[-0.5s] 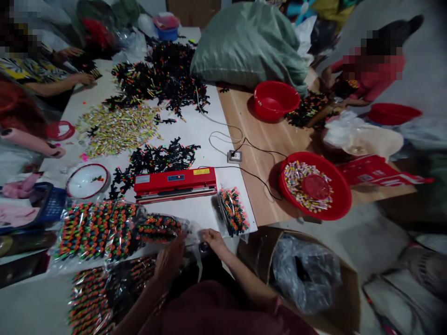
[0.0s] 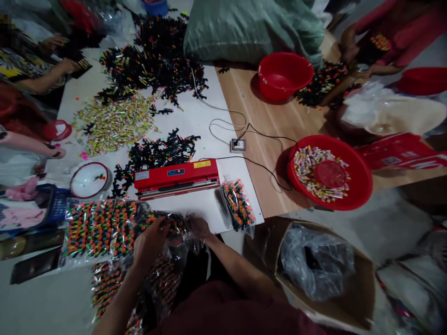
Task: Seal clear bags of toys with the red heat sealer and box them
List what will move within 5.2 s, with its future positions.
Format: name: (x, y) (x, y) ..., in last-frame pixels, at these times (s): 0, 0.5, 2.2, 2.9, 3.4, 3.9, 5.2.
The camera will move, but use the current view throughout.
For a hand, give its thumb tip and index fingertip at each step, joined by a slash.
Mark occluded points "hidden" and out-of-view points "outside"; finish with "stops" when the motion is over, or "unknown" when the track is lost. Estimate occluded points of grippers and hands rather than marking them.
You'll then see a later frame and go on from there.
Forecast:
bunch of black toy guns: hidden hidden (149, 150) (110, 327) outside (231, 312) (211, 234)
left hand: (167, 225)/(165, 219) (183, 228)/(177, 218) unknown

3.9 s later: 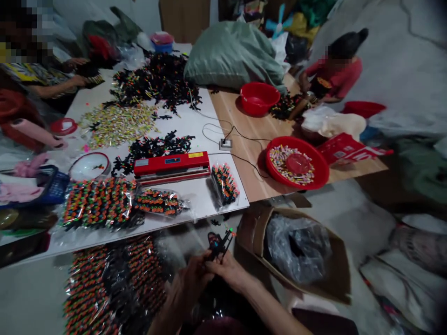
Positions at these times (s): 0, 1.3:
bunch of black toy guns: (219, 245) (203, 213)
left hand: (209, 269)/(208, 255) (175, 209)/(166, 207)
right hand: (204, 262)/(203, 260) (203, 216)/(202, 216)

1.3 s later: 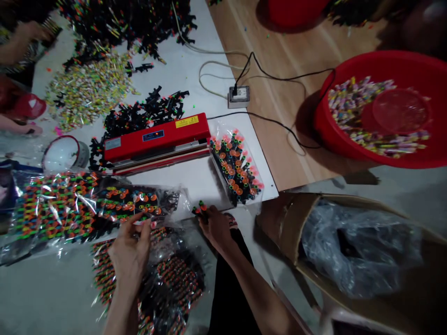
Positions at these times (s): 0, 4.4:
clear bag of toys: (136, 202) (151, 183)
left hand: (149, 219)/(140, 213) (126, 159)/(131, 163)
right hand: (202, 217)/(202, 216) (167, 157)/(167, 148)

